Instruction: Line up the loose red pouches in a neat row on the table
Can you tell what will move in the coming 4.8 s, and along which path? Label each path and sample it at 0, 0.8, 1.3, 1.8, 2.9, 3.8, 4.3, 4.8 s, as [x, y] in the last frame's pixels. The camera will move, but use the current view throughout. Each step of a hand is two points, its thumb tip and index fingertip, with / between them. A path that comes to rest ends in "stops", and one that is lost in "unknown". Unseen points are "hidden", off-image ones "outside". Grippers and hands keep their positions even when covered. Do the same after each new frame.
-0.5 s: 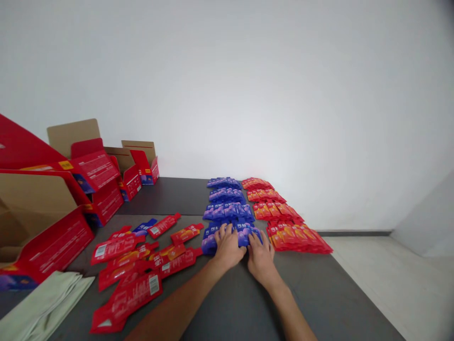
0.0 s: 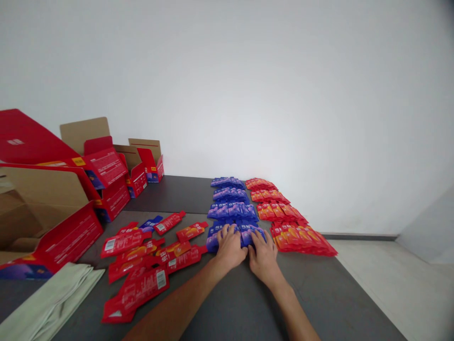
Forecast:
blue spouted pouch: [150, 224] [150, 224] [154, 221] [159, 222] [183, 219] [180, 230] [205, 229] [233, 226]
left hand: [246, 249]/[241, 235] [178, 237]/[180, 228] [154, 227]/[155, 221] [148, 226]/[149, 218] [175, 233]/[175, 232] [173, 223]/[169, 236] [199, 224]/[196, 233] [234, 246]/[232, 229]
right hand: [253, 247]/[251, 233] [187, 237]/[184, 227] [173, 241]/[171, 232] [175, 240]/[171, 233] [176, 227]/[179, 228] [177, 229]/[182, 241] [205, 248]/[209, 227] [242, 241]/[240, 230]

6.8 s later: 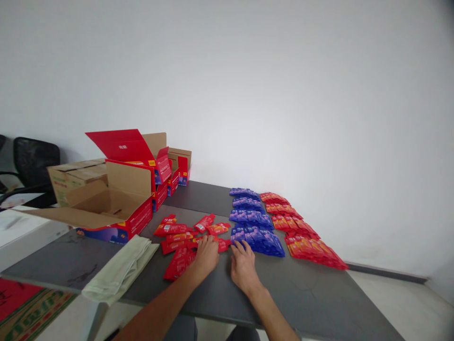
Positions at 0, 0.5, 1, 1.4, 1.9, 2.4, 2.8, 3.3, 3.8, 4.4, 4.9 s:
red spouted pouch: [221, 246] [221, 246] [221, 246] [221, 246] [222, 244] [230, 250] [233, 275] stops
red spouted pouch: [198, 241] [198, 241] [198, 241] [198, 241] [198, 241] [198, 241] [198, 241] [198, 241] [208, 239] [224, 241] [224, 254]
left hand: [217, 253]/[219, 248] [244, 242]/[245, 234] [256, 241]/[260, 236] [246, 246]/[250, 236] [220, 247]/[222, 247] [225, 242]/[225, 244] [231, 263]/[228, 254] [228, 260]/[227, 261] [211, 243]/[215, 242] [219, 235]/[226, 235] [223, 245]/[221, 242]
right hand: [237, 259]/[231, 246] [264, 244]/[261, 233] [266, 248]/[261, 239] [265, 246]/[261, 237] [249, 251]/[241, 243] [239, 248]/[238, 243] [242, 268]/[240, 259] [238, 271]/[232, 266] [237, 268]/[231, 265] [237, 240]/[230, 247] [230, 250]/[232, 243]

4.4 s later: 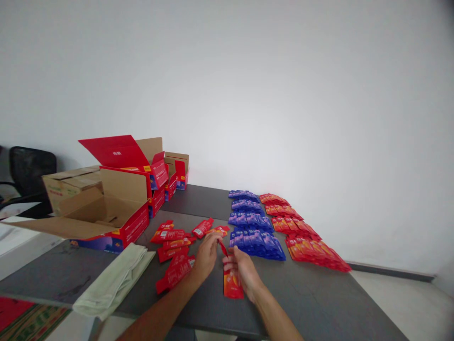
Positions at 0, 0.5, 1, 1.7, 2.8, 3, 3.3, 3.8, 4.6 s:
red spouted pouch: [233, 280] [233, 280] [231, 275] [231, 267] [213, 246] [210, 237] [208, 231] stops
red spouted pouch: [221, 246] [222, 258] [218, 269] [219, 270] [199, 254] [196, 243] [195, 236] [197, 232] [197, 232]
red spouted pouch: [220, 231] [220, 231] [220, 231] [220, 231] [205, 225] [199, 222] [198, 221] [197, 221] [194, 216]
left hand: [216, 240]/[223, 239] [221, 250]/[219, 247] [214, 262]/[214, 253] [214, 263]/[215, 260] [199, 236]/[205, 227] [193, 232]/[199, 223] [191, 232]/[197, 223] [192, 230]/[197, 223] [188, 219]/[192, 218]
right hand: [235, 244]/[228, 252] [228, 255]/[230, 248] [233, 277]/[228, 261] [227, 281]/[226, 259] [204, 265]/[204, 250] [201, 253]/[202, 241] [200, 246]/[202, 235] unknown

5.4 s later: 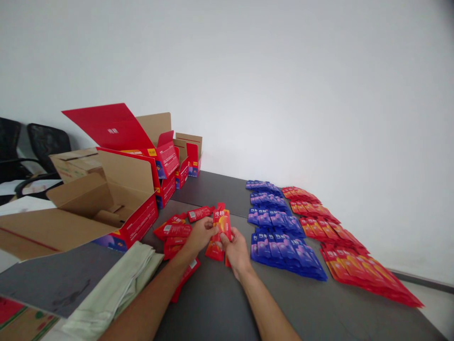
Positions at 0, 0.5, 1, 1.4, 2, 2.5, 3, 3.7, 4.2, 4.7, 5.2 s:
red spouted pouch: [230, 256] [231, 250] [234, 245] [237, 238] [238, 235] stops
red spouted pouch: [214, 250] [214, 250] [224, 246] [226, 238] [227, 234] stops
red spouted pouch: [221, 224] [214, 238] [216, 236] [217, 234] stops
red spouted pouch: [199, 214] [199, 214] [199, 214] [199, 214] [199, 214] [203, 213] [221, 217] [212, 230] [210, 230] stops
left hand: [219, 229]/[218, 224] [206, 238]/[211, 230] unknown
right hand: [220, 233]/[221, 228] [234, 271]/[229, 243] [224, 267]/[226, 242] [227, 252]/[229, 237] [230, 250]/[232, 235] [230, 248]/[231, 231] [232, 238]/[233, 226] [225, 246]/[223, 231] [224, 246]/[220, 234] [223, 248]/[220, 235] [225, 243]/[221, 235]

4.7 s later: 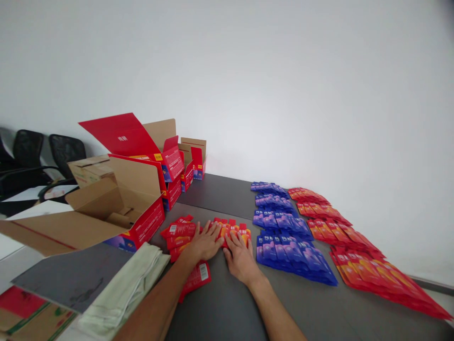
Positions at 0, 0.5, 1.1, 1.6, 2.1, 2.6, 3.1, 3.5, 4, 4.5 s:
red spouted pouch: [178, 230] [178, 230] [204, 224] [228, 232] [245, 228] [241, 236] [242, 236] [240, 236] [240, 237] hidden
red spouted pouch: [196, 277] [196, 277] [196, 277] [196, 277] [196, 277] [196, 277] [196, 277] [196, 277] [194, 283] [213, 271]
left hand: [223, 239]/[222, 227] [195, 236]/[198, 228] [204, 219]/[208, 219] [231, 210]/[228, 218] [237, 233]/[236, 222] [229, 242]/[234, 243] [233, 241]/[235, 245] [231, 244]/[236, 247] [207, 266]/[209, 258] [221, 241]/[221, 242]
right hand: [227, 250]/[224, 236] [229, 245]/[225, 236] [232, 240]/[229, 232] [231, 242]/[234, 246] unknown

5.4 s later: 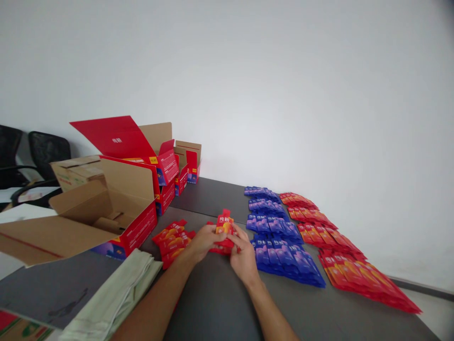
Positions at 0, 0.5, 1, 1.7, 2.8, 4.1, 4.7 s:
red spouted pouch: [224, 230] [224, 227] [218, 239] [225, 235] [219, 238] [219, 238] hidden
red spouted pouch: [175, 242] [175, 242] [175, 242] [175, 242] [175, 242] [184, 239] [218, 239]
left hand: [229, 236]/[230, 235] [226, 226]/[227, 225] [219, 221]/[219, 227] [219, 235]/[221, 229] [206, 234]/[208, 234] [192, 230]/[193, 230] [220, 221]/[219, 223]
right hand: [234, 245]/[226, 234] [228, 242]/[229, 241] [218, 252]/[220, 257] [236, 246]/[236, 232] [230, 255]/[230, 239] [229, 248]/[227, 238] [226, 241]/[226, 245]

